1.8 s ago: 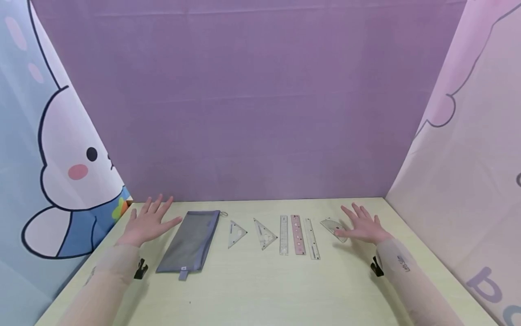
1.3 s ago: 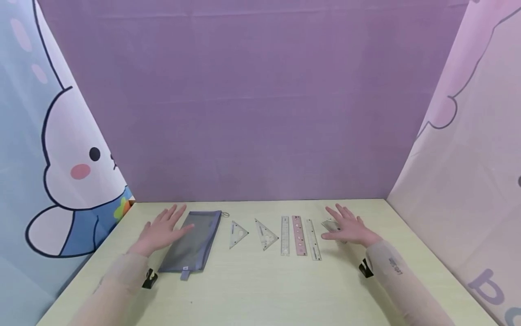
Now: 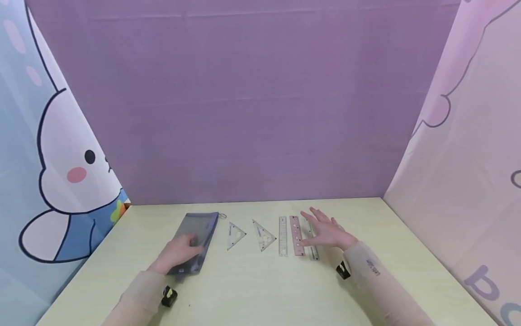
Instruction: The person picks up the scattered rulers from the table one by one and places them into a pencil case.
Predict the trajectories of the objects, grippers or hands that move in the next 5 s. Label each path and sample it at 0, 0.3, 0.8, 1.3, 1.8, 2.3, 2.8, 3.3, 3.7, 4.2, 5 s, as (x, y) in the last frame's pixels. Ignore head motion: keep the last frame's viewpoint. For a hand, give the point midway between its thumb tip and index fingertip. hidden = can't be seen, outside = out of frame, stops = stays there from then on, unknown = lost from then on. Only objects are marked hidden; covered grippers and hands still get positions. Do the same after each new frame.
right hand: (300, 227) (294, 224) (270, 224) (253, 221) (240, 222) (234, 228) stops

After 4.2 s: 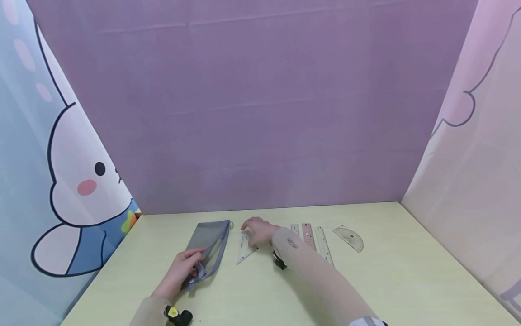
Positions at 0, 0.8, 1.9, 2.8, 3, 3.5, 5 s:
clear isosceles set square: (244, 247) (246, 249) (249, 249) (250, 240) (251, 236) (252, 234) (240, 237)
right hand: (244, 238) (244, 238) (248, 242) (254, 238) (255, 234) (255, 228) (244, 233)

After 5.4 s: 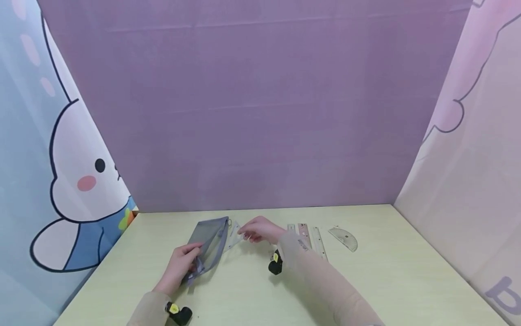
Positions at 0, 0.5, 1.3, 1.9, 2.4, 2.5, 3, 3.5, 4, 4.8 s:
clear isosceles set square: (235, 235) (227, 237) (220, 241) (215, 243) (214, 243) (214, 243) hidden hidden hidden hidden
right hand: (237, 234) (229, 238) (221, 244) (216, 244) (217, 244) (217, 244) (226, 233) (253, 226) (264, 230) (267, 235)

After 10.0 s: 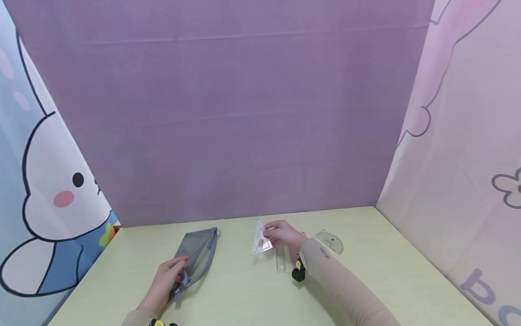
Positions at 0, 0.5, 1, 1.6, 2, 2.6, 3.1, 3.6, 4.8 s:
clear long set square: (260, 240) (252, 243) (238, 251) (229, 252) (224, 251) (219, 251) (214, 251) (209, 251) hidden
right hand: (261, 232) (250, 235) (235, 243) (227, 246) (222, 244) (216, 243) (213, 244) (209, 246) (208, 244)

